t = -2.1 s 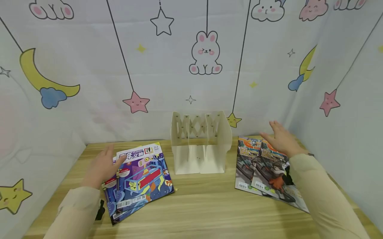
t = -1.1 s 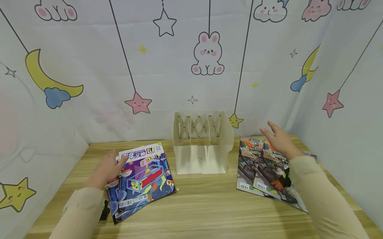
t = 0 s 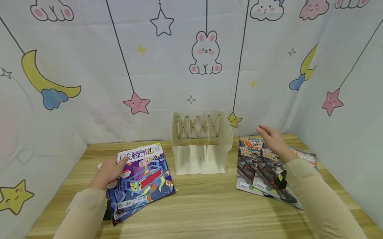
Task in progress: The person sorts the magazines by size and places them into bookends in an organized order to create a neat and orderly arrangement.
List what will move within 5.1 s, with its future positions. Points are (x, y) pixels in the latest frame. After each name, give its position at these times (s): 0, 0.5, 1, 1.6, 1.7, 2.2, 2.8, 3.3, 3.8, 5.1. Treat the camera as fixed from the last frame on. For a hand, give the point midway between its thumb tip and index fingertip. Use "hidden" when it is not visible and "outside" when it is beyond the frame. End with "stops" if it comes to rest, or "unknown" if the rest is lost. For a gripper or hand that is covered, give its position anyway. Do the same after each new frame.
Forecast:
right hand: (254, 126) (247, 126) (242, 125) (234, 125) (232, 125) (226, 125) stops

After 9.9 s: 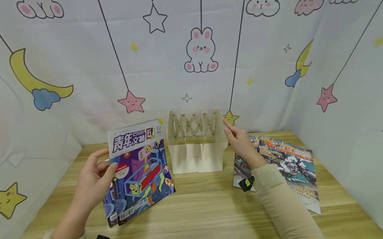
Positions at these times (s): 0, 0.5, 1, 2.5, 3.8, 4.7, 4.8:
purple illustrated magazine: (141, 170) (143, 170) (143, 169) (149, 169) (158, 159) (162, 155) (162, 155)
left hand: (113, 155) (114, 155) (114, 156) (117, 157) (129, 157) (135, 155) (135, 155)

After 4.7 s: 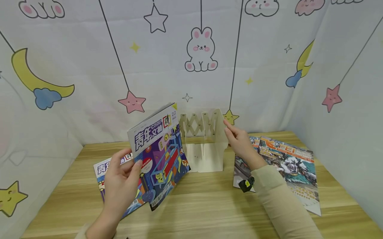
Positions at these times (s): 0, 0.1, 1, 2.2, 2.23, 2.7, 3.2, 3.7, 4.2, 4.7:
purple illustrated magazine: (162, 155) (162, 154) (165, 152) (169, 149) (169, 149) (166, 144) (167, 143) (169, 143) (168, 140) (169, 139)
left hand: (135, 154) (136, 154) (139, 150) (147, 145) (147, 145) (143, 140) (145, 137) (149, 135) (151, 137) (153, 141)

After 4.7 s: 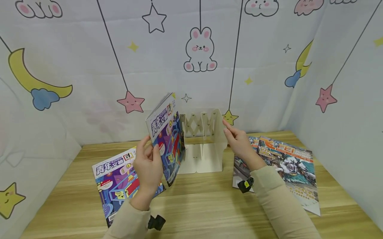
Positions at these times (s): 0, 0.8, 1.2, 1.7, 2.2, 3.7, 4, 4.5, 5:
left hand: (151, 139) (152, 142) (154, 144) (155, 145) (154, 144) (156, 147) (156, 148) (154, 149) (152, 150)

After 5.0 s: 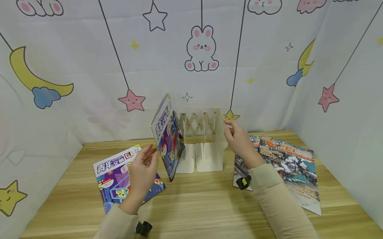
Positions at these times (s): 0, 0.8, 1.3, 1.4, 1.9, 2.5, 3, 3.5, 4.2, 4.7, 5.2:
left hand: (152, 148) (148, 153) (146, 157) (144, 157) (139, 159) (135, 162) (132, 164) (128, 166) (123, 171) (120, 176) (114, 180)

